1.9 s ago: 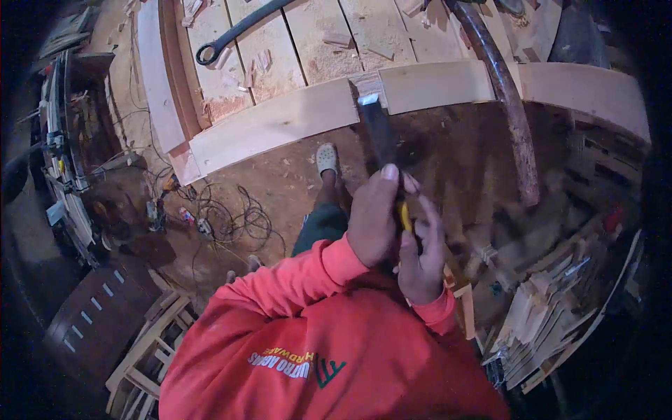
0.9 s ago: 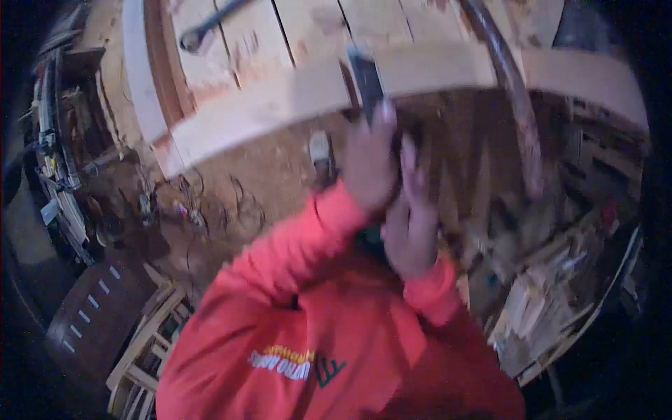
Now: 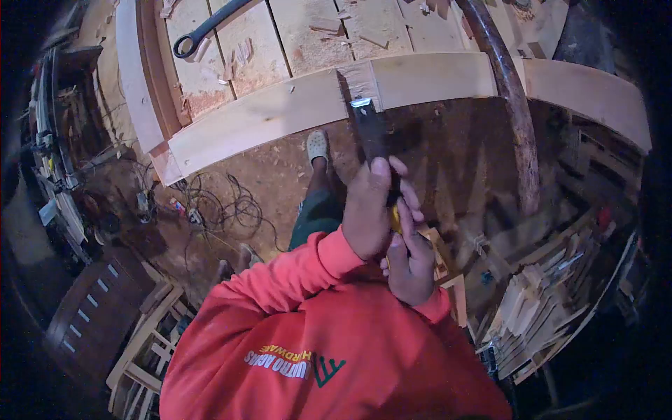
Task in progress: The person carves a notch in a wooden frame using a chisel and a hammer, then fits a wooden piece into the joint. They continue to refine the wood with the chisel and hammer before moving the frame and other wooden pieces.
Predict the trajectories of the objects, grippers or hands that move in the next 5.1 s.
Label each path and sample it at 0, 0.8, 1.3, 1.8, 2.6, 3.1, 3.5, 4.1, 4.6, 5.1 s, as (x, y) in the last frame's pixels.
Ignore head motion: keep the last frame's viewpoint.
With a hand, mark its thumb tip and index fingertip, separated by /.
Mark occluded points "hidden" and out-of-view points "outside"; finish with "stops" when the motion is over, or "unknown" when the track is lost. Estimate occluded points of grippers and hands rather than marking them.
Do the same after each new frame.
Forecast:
chisel with yellow and black handle: (383, 176) (369, 144) (371, 138) (381, 154) (380, 155) (376, 140) (374, 158) (378, 145) (381, 148) (463, 203)
left hand: (373, 155)/(403, 172) (367, 115)/(397, 134) (369, 109)/(398, 137) (381, 128)/(408, 154) (369, 115)/(403, 149) (364, 95)/(398, 133) (367, 130)/(398, 165) (371, 114)/(400, 155) (376, 116)/(401, 159) (394, 181)/(398, 119)
right hand: (395, 240)/(395, 204) (381, 224)/(379, 188) (388, 215)/(388, 179) (390, 231)/(393, 194) (394, 223)/(401, 179) (391, 194)/(396, 151) (393, 222)/(400, 174) (394, 217)/(398, 172) (396, 210)/(404, 166) (435, 252)/(449, 212)

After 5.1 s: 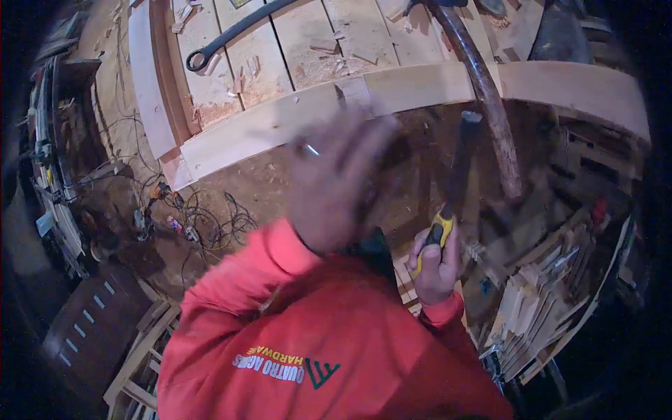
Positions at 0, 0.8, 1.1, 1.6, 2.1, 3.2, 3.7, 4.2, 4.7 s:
chisel with yellow and black handle: (452, 197) (382, 189) (381, 182) (383, 185) (379, 177) (372, 171) (376, 169) (376, 157) (453, 137)
left hand: (388, 176)/(388, 121) (374, 141)/(380, 144) (377, 137)/(380, 144) (379, 133)/(385, 139) (377, 128)/(384, 142) (363, 120)/(378, 158) (365, 100)/(389, 146) (367, 104)/(389, 140) (322, 138)/(323, 90)
right hand: (429, 244)/(440, 209) (389, 238)/(394, 204) (385, 240)/(391, 216) (386, 236)/(392, 213) (382, 226)/(390, 199) (377, 223)/(385, 191) (377, 212)/(386, 179) (379, 212)/(387, 177) (414, 196)/(425, 187)

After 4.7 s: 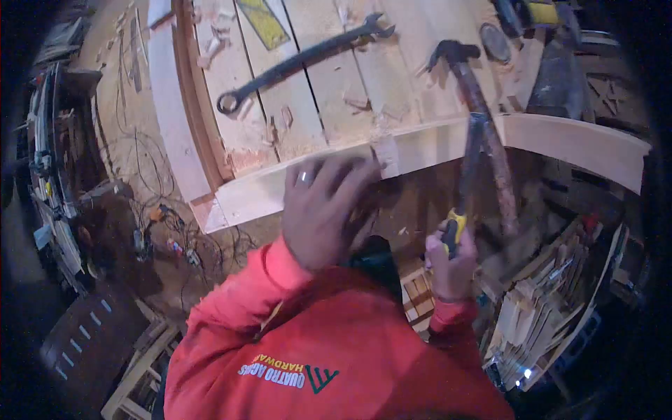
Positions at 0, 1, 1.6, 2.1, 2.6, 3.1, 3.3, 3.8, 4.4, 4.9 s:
chisel with yellow and black handle: (464, 189) (434, 124) (323, 14) (334, 40) stops
left hand: (365, 200)/(372, 162) (288, 208)/(269, 190) (199, 223)/(206, 201) (215, 214)/(223, 205) (196, 202)/(212, 180) (154, 45)/(161, 42) (180, 28)/(185, 19) (154, 47)/(151, 56) outside (135, 14)/outside
right hand: (431, 239)/(439, 230) (430, 175)/(426, 171) (315, 50)/(342, 40) (265, 168)/(276, 157) (269, 165)/(278, 162) (308, 152)/(342, 135) (340, 155)/(391, 177) (330, 157)/(383, 183) (248, 207)/(268, 234) (261, 237)/(261, 251)

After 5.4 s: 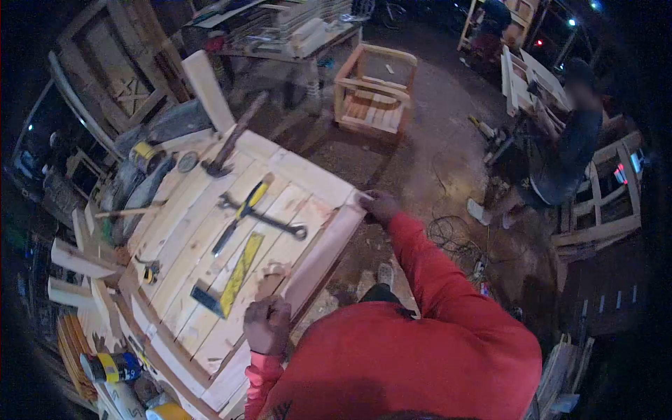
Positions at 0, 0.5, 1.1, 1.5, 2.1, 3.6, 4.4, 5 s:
claw hammer with wooden handle: (235, 134) (235, 134) (235, 134) (235, 134) (235, 134) (213, 163) (189, 205) (186, 205)
left hand: (286, 309)/(274, 302) (342, 223)/(328, 221) (327, 152)/(314, 146) (309, 170)/(288, 160) (286, 155)/(276, 159) (219, 128)/(218, 140) (210, 160)/(209, 175) (246, 148)/(249, 156)
right hand: (357, 197)/(359, 199) (361, 203)/(349, 199) (376, 182)/(374, 182) (399, 144)/(394, 143) (353, 122)/(355, 127) (254, 133)/(253, 137) (237, 141)/(233, 143) (225, 116)/(222, 118)

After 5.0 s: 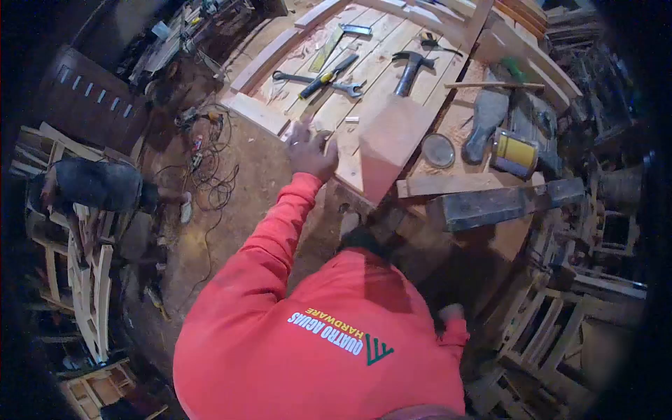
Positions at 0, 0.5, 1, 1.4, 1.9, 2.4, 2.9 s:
curved wooden piece: (520, 65) (520, 65) (520, 65) (520, 65) (520, 65) (527, 74) (560, 106)
left hand: (333, 146)/(327, 134) (304, 156)/(294, 146) (323, 230)/(313, 225) (421, 282)/(415, 274) (396, 294)/(393, 294) (497, 296)/(493, 296) (512, 279)/(505, 274)
right hand: (435, 311)/(442, 311) (478, 298)/(485, 289) (505, 272)/(503, 271) (531, 230)/(529, 233) (581, 143)/(576, 140) (565, 100)/(554, 97) (588, 133)/(575, 129)

